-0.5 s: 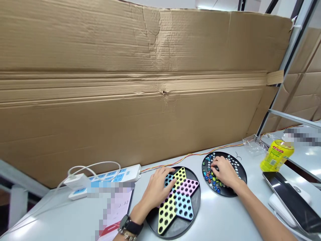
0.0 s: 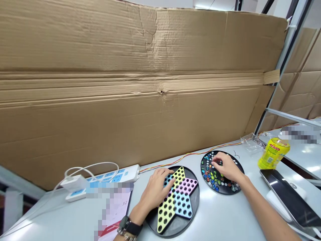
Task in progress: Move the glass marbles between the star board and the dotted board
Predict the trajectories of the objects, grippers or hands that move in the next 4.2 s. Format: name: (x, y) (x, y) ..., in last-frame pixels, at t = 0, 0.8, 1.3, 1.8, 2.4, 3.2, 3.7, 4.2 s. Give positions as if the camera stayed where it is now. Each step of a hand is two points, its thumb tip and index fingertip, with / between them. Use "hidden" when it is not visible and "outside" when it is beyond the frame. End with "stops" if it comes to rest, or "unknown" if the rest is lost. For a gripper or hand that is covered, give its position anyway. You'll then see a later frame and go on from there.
bunch of dark blue glass marbles: hidden hidden hidden hidden (220, 159) (219, 161) (216, 166) (223, 159)
left hand: (173, 178)/(174, 173) (174, 178)/(174, 174) (173, 178)/(174, 174) (173, 178)/(174, 174) (178, 178)/(180, 173) (205, 174)/(204, 176) (212, 166)/(219, 164) (216, 189)/(217, 186)
right hand: (213, 162)/(213, 163) (214, 157)/(213, 157) (213, 178)/(212, 180) (212, 178)/(210, 179) (219, 151)/(219, 155) (221, 152)/(215, 152) (212, 157)/(212, 159) (225, 153)/(222, 151)

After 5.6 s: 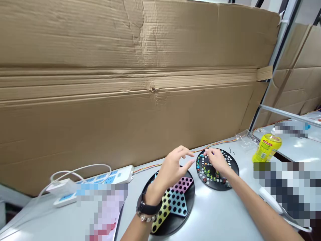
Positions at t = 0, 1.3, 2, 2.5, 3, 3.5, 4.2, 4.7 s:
left hand: (195, 160)/(195, 159) (185, 157)/(187, 159) (179, 158)/(182, 161) (181, 157)/(183, 162) (181, 156)/(182, 162) (179, 155)/(181, 161) (181, 156)/(182, 161) (183, 157)/(185, 162)

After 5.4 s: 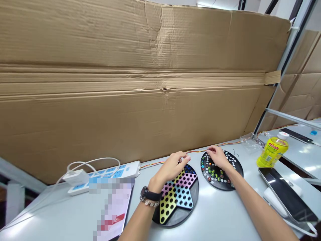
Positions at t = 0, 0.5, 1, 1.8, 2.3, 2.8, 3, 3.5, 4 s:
right hand: (207, 151)/(206, 151) (203, 156)/(206, 159) (201, 161)/(204, 163) (202, 164)/(204, 167) (203, 162)/(206, 165) (226, 143)/(229, 151) (229, 160)/(234, 167) (240, 177)/(240, 179) (236, 173)/(237, 176)

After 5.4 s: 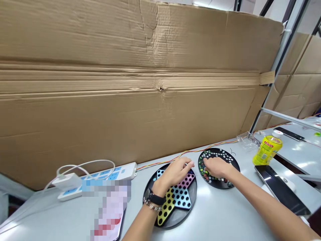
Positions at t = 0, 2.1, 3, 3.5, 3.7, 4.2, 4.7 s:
bunch of light blue glass marbles: hidden (207, 164) (198, 178) (193, 187) (193, 186) (194, 187) (192, 191)
left hand: (194, 161)/(194, 168) (205, 164)/(210, 162) (187, 153)/(190, 154) stops
right hand: (206, 168)/(206, 166) (200, 155)/(202, 161) (191, 185)/(191, 188) (193, 192)/(191, 189) (193, 193)/(191, 189) (192, 193)/(190, 187) (194, 196)/(188, 188)

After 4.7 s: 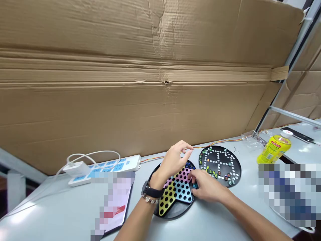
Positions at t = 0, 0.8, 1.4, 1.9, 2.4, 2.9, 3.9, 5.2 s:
left hand: (190, 150)/(194, 150) (190, 151)/(194, 151) (193, 153)/(196, 155) (208, 178)/(209, 177) (212, 178)/(211, 180) (210, 163)/(210, 164) (209, 160)/(210, 162) (201, 157)/(203, 156)
right hand: (196, 191)/(189, 183) (185, 190)/(179, 185) (216, 158)/(215, 161) (221, 177)/(220, 174) (223, 171)/(222, 169) (213, 156)/(214, 160) (224, 168)/(230, 171) (220, 174)/(219, 172)

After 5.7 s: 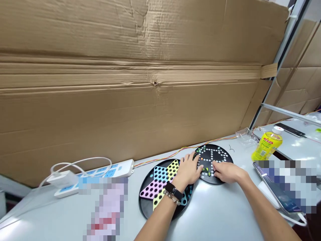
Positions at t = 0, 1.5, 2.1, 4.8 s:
left hand: (202, 165)/(200, 156) (204, 165)/(203, 156) (212, 159)/(215, 149) (172, 141)/(174, 138)
right hand: (215, 173)/(215, 173) (210, 169)/(214, 169) (210, 150)/(214, 154) unknown

